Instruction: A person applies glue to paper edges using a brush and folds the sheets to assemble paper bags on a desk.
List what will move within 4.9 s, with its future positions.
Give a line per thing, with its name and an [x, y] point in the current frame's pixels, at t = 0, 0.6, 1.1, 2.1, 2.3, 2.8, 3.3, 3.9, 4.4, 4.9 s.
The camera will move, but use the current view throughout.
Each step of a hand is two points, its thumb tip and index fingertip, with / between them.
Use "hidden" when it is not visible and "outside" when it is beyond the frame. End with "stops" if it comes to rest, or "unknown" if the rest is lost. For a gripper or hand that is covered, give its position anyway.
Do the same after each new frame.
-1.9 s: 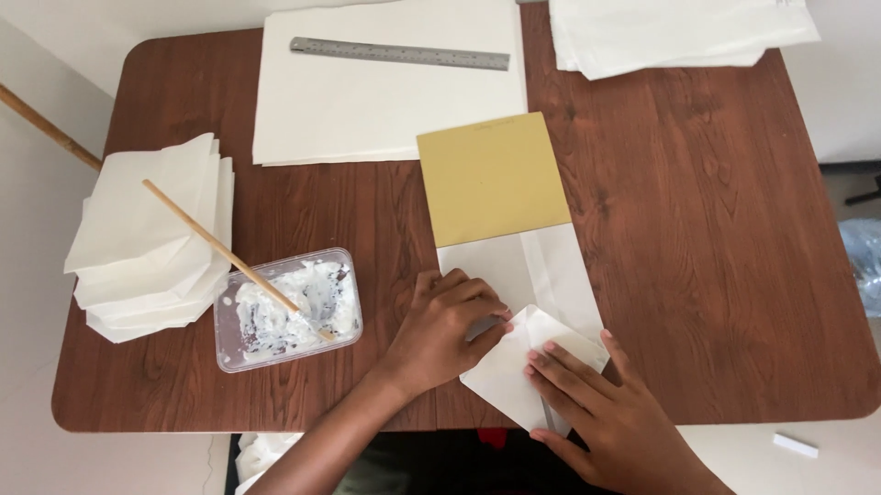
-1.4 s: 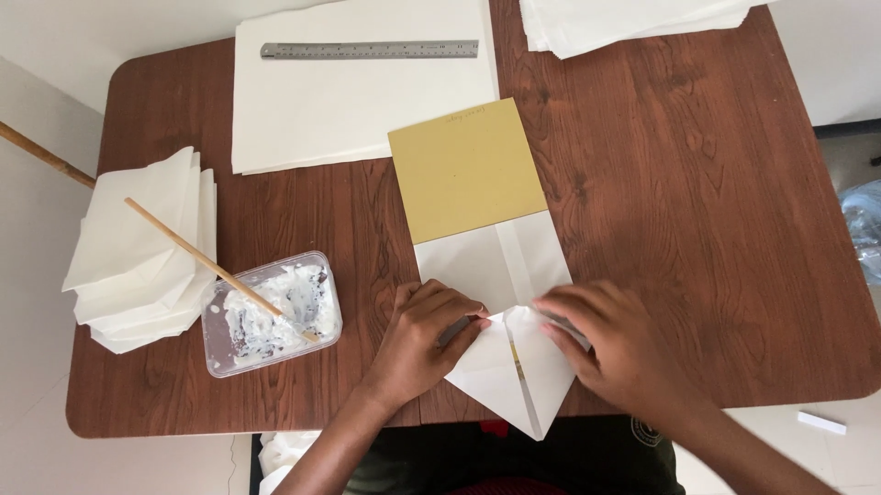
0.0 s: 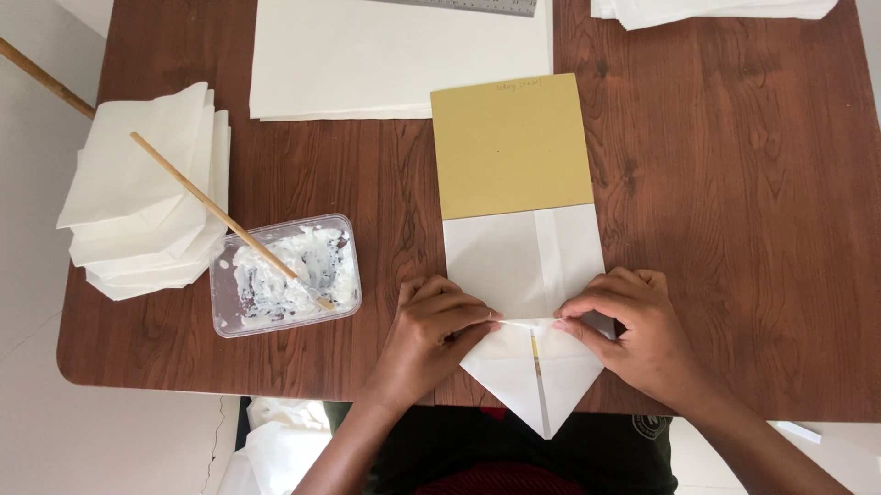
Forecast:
white paper bag: [529, 309] [531, 314] [531, 314] [531, 314] [530, 314] [530, 315] [532, 315] [532, 316] [535, 328] [536, 296]
yellow cardboard template: [512, 146] [512, 146] [512, 146] [512, 146] [512, 146] [512, 146] [512, 146] [512, 154] [531, 160] [527, 136]
left hand: [496, 324]/[494, 321] [497, 341]/[501, 332] [505, 347]/[502, 334] [497, 346]/[502, 328] [497, 347]/[502, 329] [497, 348]/[499, 332] [520, 412]/[512, 345] [520, 453]/[527, 359] [519, 459]/[525, 370] [521, 440]/[545, 362]
right hand: [558, 321]/[568, 324] [564, 325]/[562, 331] [549, 346]/[548, 344] [551, 350]/[540, 361] [551, 357]/[540, 362] [551, 360]/[539, 361] [555, 404]/[543, 381] [562, 418]/[546, 346] [573, 479]/[533, 404] [623, 355]/[584, 326]

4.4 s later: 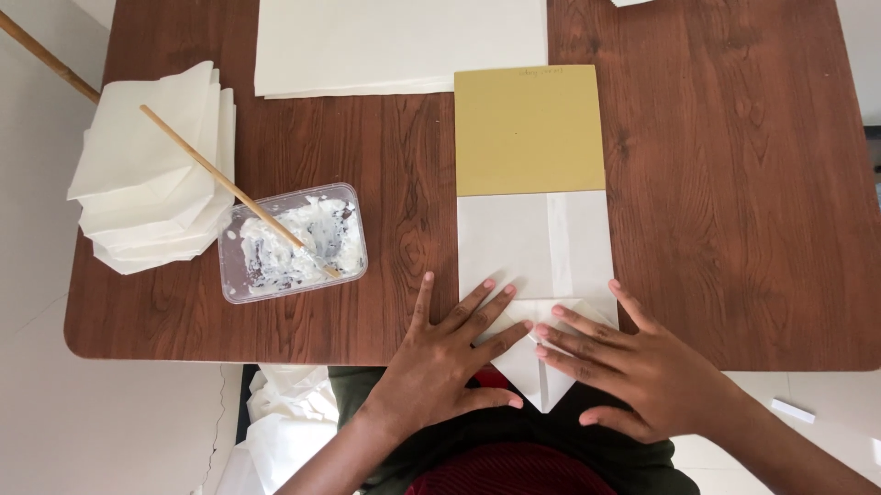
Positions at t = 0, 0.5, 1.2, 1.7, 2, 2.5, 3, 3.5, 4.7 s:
white paper bag: [535, 292] [536, 262] [546, 261] stops
yellow cardboard template: [530, 131] [525, 107] stops
clear plastic glue container: [292, 243] [292, 243] [292, 243] [317, 246] [331, 252] [350, 272] [332, 277] [320, 261] [317, 259]
wooden-handled glue brush: [238, 191] [238, 191] [238, 191] [238, 191] [238, 191] [238, 191] [252, 276] [441, 215] [460, 187]
left hand: [525, 405]/[529, 322] [525, 391]/[547, 316] [348, 366]/[332, 336] [323, 322]/[200, 242] [326, 321]/[193, 251] [340, 336]/[234, 277] [317, 333]/[184, 308] [312, 325]/[216, 286] [313, 317]/[210, 281]
right hand: [576, 422]/[536, 353] [621, 305]/[584, 280] [645, 301]/[616, 274] [629, 251]/[618, 250] [390, 246]/[376, 231] [230, 240]/[234, 242] [243, 291]/[238, 275] [393, 225]/[393, 210] [418, 184]/[426, 188]

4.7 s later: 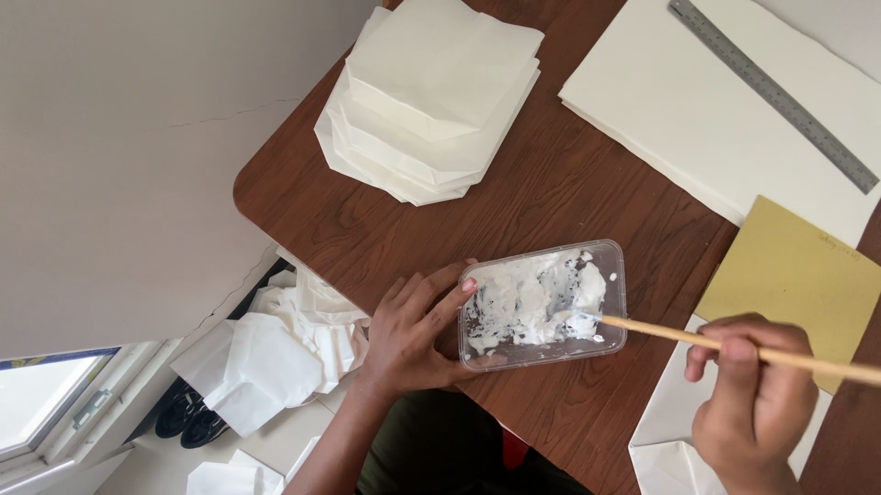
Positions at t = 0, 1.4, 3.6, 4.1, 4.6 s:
white paper bag: [688, 426] [688, 426] [668, 424] [761, 356] [718, 342]
yellow cardboard template: [796, 286] [796, 286] [821, 315] outside [853, 222]
clear plastic glue container: [542, 305] [547, 276] stops
wooden-handled glue brush: [736, 349] [871, 364] hidden hidden outside
left hand: [509, 360]/[474, 280] [521, 340]/[474, 247] [763, 379]/[773, 257] [862, 265]/outside [779, 401]/[832, 366]
right hand: [739, 341]/[719, 336] outside unknown

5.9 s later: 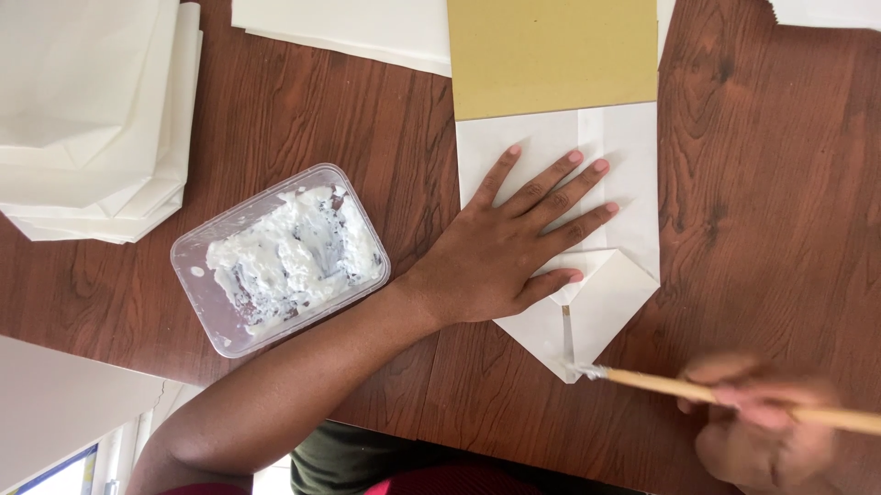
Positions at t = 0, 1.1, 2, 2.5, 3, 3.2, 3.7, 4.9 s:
white paper bag: [564, 234] [562, 234] [562, 234] [563, 235] [566, 233] [566, 234] [565, 235] [600, 244]
wooden-handled glue brush: [730, 397] [711, 434] [739, 370] [658, 459] [674, 429] [662, 454] [690, 460] [344, 175]
left hand: [587, 277]/[620, 203] [587, 286]/[620, 204] [588, 301]/[619, 205] [591, 302]/[619, 207] [591, 303]/[621, 208] [591, 304]/[621, 210] [591, 306]/[621, 210] [609, 320]/[618, 210]
right hand: [763, 421]/[734, 406] [753, 466]/[716, 432] [783, 353]/[789, 363] [684, 487]/[688, 472] [707, 465]/[696, 459] [693, 486]/[709, 489] [736, 492]/[710, 476] [259, 232]/[295, 245]

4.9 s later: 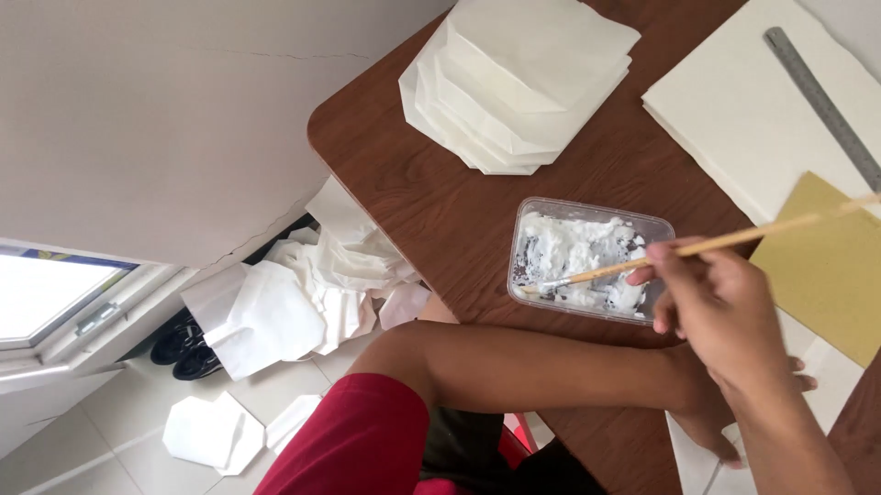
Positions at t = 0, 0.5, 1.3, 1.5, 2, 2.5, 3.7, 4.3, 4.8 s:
white paper bag: [771, 406] [743, 405] [725, 467] [729, 467] [732, 468] [737, 463] [738, 462] [740, 459] [735, 455]
wooden-handled glue brush: [702, 246] [663, 232] stops
left hand: [741, 468]/[808, 391] [720, 463]/[787, 422] outside outside outside outside outside outside outside
right hand: [659, 246]/[653, 266] [830, 455]/[832, 469] outside outside outside outside outside outside outside

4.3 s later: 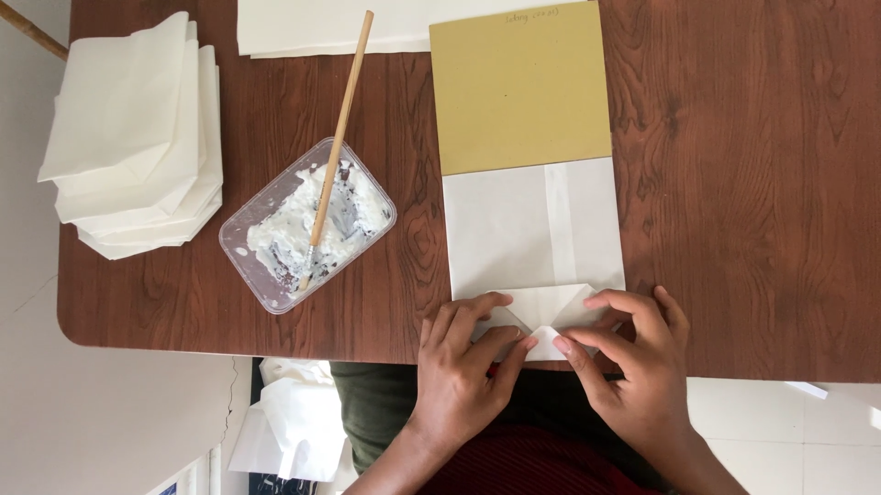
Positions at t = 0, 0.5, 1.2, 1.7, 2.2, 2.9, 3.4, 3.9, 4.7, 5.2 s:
left hand: [529, 336]/[517, 339] [540, 338]/[517, 335] [539, 342]/[523, 339] [530, 323]/[518, 328] [527, 312]/[515, 319] [518, 312]/[507, 323] [522, 310]/[505, 300] [521, 313]/[512, 273] [498, 342]/[511, 280] [498, 340]/[516, 301]
right hand: [562, 341]/[566, 342] [562, 342]/[572, 340] [568, 352]/[576, 349] [566, 337]/[575, 337] [563, 325]/[574, 328] [558, 320]/[570, 322] [547, 310]/[566, 306] [568, 334]/[589, 293] [553, 329]/[570, 270] [541, 313]/[559, 304]

